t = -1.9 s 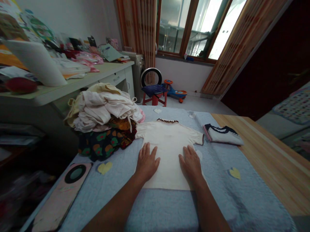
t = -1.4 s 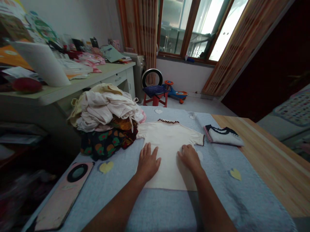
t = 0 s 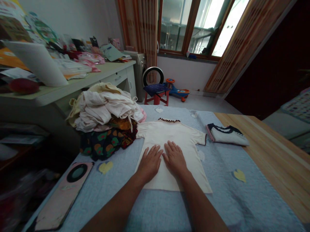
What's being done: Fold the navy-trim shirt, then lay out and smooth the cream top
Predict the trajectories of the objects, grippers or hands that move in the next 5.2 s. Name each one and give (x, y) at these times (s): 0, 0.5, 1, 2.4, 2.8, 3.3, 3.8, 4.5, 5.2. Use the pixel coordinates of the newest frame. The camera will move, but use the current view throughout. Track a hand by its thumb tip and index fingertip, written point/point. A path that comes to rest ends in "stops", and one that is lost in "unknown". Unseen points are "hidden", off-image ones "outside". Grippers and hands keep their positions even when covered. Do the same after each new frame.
left hand: (159, 159)/(163, 151) (159, 159)/(162, 150) (159, 159)/(159, 149) (159, 159)/(163, 151) (163, 161)/(169, 157) (168, 153)/(169, 147) (165, 150)/(166, 143) stops
right hand: (164, 154)/(165, 145) (165, 153)/(166, 144) (168, 152)/(171, 142) unknown

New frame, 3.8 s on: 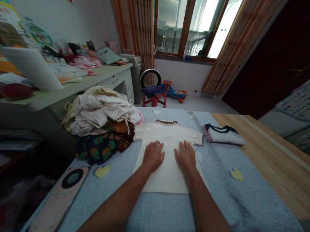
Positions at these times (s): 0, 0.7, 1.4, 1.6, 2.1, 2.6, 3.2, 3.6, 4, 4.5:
right hand: (177, 150)/(181, 143) (170, 152)/(169, 143) (171, 151)/(176, 142) (173, 150)/(178, 142) (178, 149)/(182, 142) (181, 150)/(183, 148) (181, 150)/(182, 148) (174, 152)/(174, 145) (171, 154)/(166, 148) (170, 156)/(164, 155)

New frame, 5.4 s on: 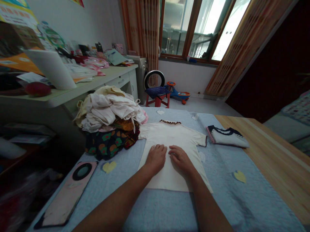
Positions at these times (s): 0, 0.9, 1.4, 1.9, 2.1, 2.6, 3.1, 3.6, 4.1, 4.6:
left hand: (165, 154)/(167, 150) (163, 160)/(163, 149) (162, 159)/(162, 148) (163, 159)/(163, 148) (163, 159)/(163, 148) (160, 157)/(164, 150) (162, 159)/(165, 151) (162, 160)/(165, 151) (166, 166)/(166, 151) unknown
right hand: (172, 155)/(169, 154) (173, 155)/(169, 151) (168, 158)/(170, 146) (168, 160)/(164, 152) (169, 160)/(164, 155) (170, 160)/(165, 156) (165, 160)/(167, 148) (175, 155)/(178, 146) (179, 157)/(181, 147) (182, 159)/(184, 151)

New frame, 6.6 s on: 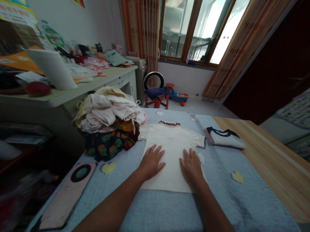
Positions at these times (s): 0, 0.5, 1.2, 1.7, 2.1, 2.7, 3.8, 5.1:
left hand: (164, 163)/(165, 152) (161, 160)/(163, 150) (160, 159)/(161, 149) (160, 159)/(161, 149) (160, 159)/(161, 149) (160, 158)/(161, 148) (162, 143)/(161, 141) (161, 145)/(161, 137)
right hand: (182, 159)/(184, 151) (167, 158)/(167, 148) (165, 148)/(165, 141) (165, 146)/(165, 140) (164, 145)/(166, 138) (165, 145)/(167, 137) stops

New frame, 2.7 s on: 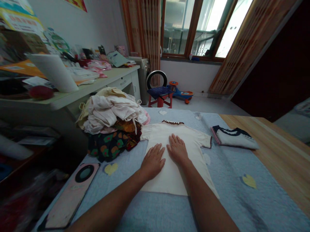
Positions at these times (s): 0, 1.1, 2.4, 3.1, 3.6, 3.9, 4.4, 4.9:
left hand: (163, 159)/(164, 149) (165, 143)/(164, 141) (164, 145)/(164, 137) (164, 144)/(164, 137) (162, 143)/(164, 137) stops

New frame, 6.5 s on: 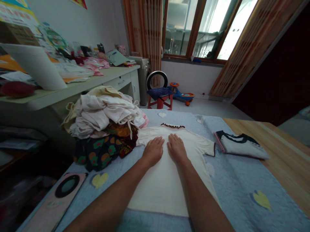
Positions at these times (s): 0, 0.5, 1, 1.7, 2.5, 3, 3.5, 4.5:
right hand: (169, 143)/(169, 136) (169, 143)/(168, 136) (169, 143)/(169, 135) (169, 143)/(177, 135) (177, 142)/(183, 136) (182, 142)/(189, 136) (184, 142)/(190, 137) (190, 142)/(196, 138)

